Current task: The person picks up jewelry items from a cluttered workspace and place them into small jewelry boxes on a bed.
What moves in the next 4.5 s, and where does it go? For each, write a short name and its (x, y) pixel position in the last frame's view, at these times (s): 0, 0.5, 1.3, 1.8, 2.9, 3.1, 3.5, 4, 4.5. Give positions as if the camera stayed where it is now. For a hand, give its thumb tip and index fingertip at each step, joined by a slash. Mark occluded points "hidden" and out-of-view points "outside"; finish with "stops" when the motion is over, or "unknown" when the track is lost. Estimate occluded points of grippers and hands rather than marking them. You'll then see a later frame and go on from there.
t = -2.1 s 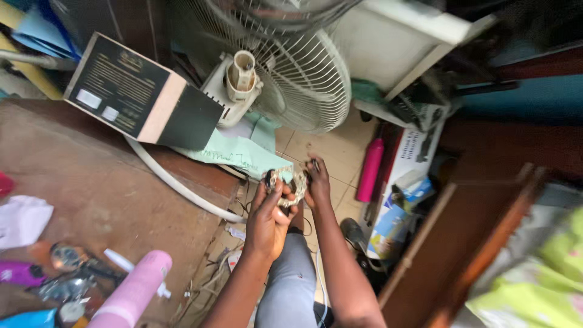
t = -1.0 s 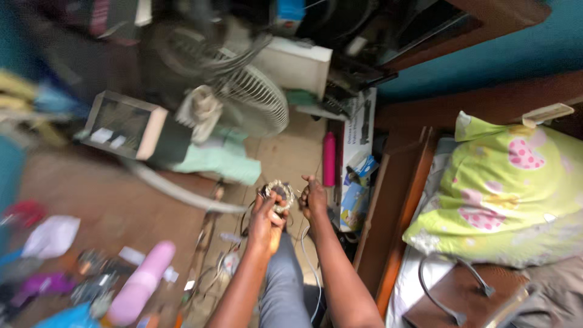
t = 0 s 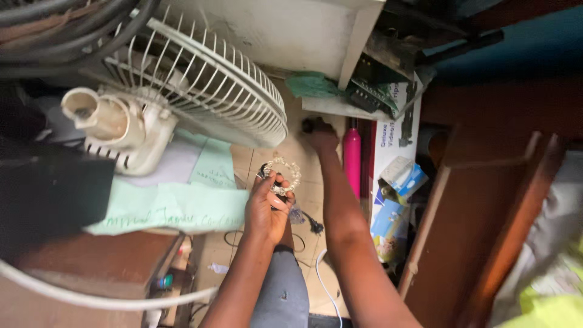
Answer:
gold beaded bracelet: (282, 175) (251, 267) outside outside outside outside hidden hidden outside
open black earbud case: (310, 125) (303, 245) (96, 292) (65, 306) outside outside outside hidden hidden
black oval case: hidden (266, 275) outside outside outside outside outside hidden hidden
left hand: (271, 176)/(269, 175) (245, 272)/(240, 264) outside outside outside outside unknown
right hand: (303, 124)/(313, 120) (321, 273)/(288, 235) (92, 325)/(94, 277) outside/(72, 298) outside outside unknown

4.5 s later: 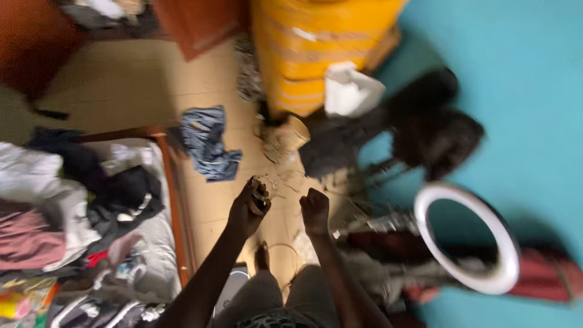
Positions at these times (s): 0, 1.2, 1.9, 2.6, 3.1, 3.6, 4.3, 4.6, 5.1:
gold beaded bracelet: (264, 189) (45, 5) outside outside outside outside outside outside outside
left hand: (253, 185)/(255, 183) (48, 7)/(43, 10) outside outside outside outside outside outside outside
right hand: (300, 196)/(311, 203) (89, 13)/(70, 4) outside outside outside outside outside outside outside

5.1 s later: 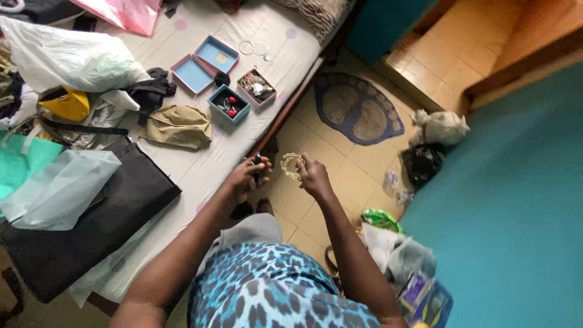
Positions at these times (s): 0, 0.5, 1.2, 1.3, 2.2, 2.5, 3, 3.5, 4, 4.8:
gold beaded bracelet: (291, 166) (278, 87) (247, 67) (246, 74) (213, 84) (211, 91) (206, 88) (212, 72) (216, 76) (208, 65)
thin silver bracelet: hidden hidden hidden hidden hidden (225, 95) (223, 92) (234, 91) (244, 93) (238, 95)
left hand: (261, 165)/(265, 161) (244, 112)/(248, 110) (241, 106)/(244, 105) (238, 107)/(240, 105) (225, 105)/(222, 109) (221, 111)/(219, 115) (214, 110)/(207, 113) (221, 98)/(212, 97) (223, 101)/(215, 97) (224, 97)/(222, 92)
right hand: (298, 162)/(299, 164) (282, 98)/(285, 96) (258, 84)/(257, 82) (252, 89)/(257, 88) (228, 100)/(227, 104) (228, 93)/(226, 91) (230, 89)/(230, 88) (239, 90)/(241, 90) (244, 92)/(245, 93) (236, 91)/(238, 94)

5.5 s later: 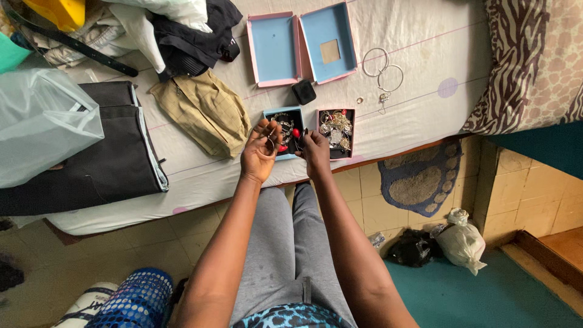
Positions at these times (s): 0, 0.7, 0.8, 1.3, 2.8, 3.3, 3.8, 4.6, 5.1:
rose gold hoop earring: (269, 142) (280, 140) (283, 139) (286, 139) (284, 122) (284, 122) (284, 122) (282, 120) (285, 131)
rose gold hoop earring: (266, 149) (274, 159) (275, 158) (267, 158) (264, 144) (257, 142) (258, 141) (264, 144) (258, 140)
left hand: (265, 140)/(265, 122) (278, 149)/(286, 119) (276, 151)/(286, 121) (274, 144)/(279, 131) (263, 145)/(260, 121) (262, 146)/(247, 115) (262, 145)/(251, 122) (268, 148)/(267, 130) (266, 147)/(258, 130)
right hand: (304, 134)/(302, 139) (286, 141)/(291, 142) (291, 140)/(296, 141) (284, 143)/(284, 145) (291, 144)/(296, 145) (290, 144)/(298, 141) (289, 149)/(297, 144) (273, 126)/(278, 124) (285, 142)/(284, 139)

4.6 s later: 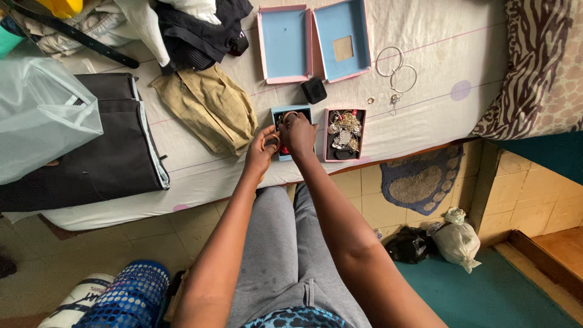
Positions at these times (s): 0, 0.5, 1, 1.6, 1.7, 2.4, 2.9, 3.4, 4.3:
rose gold hoop earring: (291, 118) (295, 131) (299, 128) stops
rose gold hoop earring: (271, 142) (265, 138) (276, 131) (288, 126) stops
thin silver bracelet: hidden hidden hidden hidden hidden (308, 158) (310, 156) (304, 157) (299, 149)
left hand: (275, 146)/(275, 127) (273, 146)/(265, 127) (283, 139)/(276, 122) (290, 130)/(289, 108) (290, 131)/(288, 111) (300, 154)/(306, 149) (304, 158)/(304, 149) (299, 159)/(306, 147) (299, 162)/(293, 144)
right hand: (282, 125)/(286, 122) (295, 142)/(294, 139) (302, 138)/(299, 137) (303, 149)/(304, 137) (301, 146)/(305, 130) (322, 149)/(328, 144) (314, 156)/(318, 154) (309, 158)/(310, 156) (308, 150)/(309, 147)

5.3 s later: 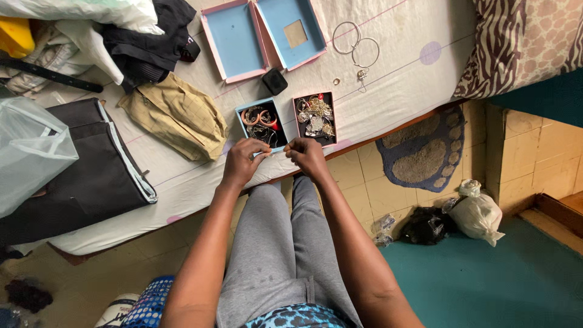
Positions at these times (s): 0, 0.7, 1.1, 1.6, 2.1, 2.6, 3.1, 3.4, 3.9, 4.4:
thin silver bracelet: (273, 146) (273, 145) (274, 145) (270, 145) (264, 148) (260, 158) (267, 164) (271, 184) (287, 204) (234, 243)
left hand: (269, 155)/(269, 149) (270, 157)/(270, 150) (270, 158)/(268, 152) (264, 148)/(265, 143) (261, 147)/(264, 132) (259, 147)/(262, 135) (264, 150)/(267, 144) (269, 164)/(271, 154) (288, 216)/(282, 212) (230, 241)/(209, 235)
right hand: (288, 153)/(286, 151) (282, 153)/(283, 153) (282, 145)/(284, 144) (276, 146)/(280, 145) (276, 149)/(270, 140) (270, 153)/(274, 152) (275, 159)/(279, 155) (288, 177)/(287, 167) (295, 214)/(293, 212) (257, 239)/(261, 243)

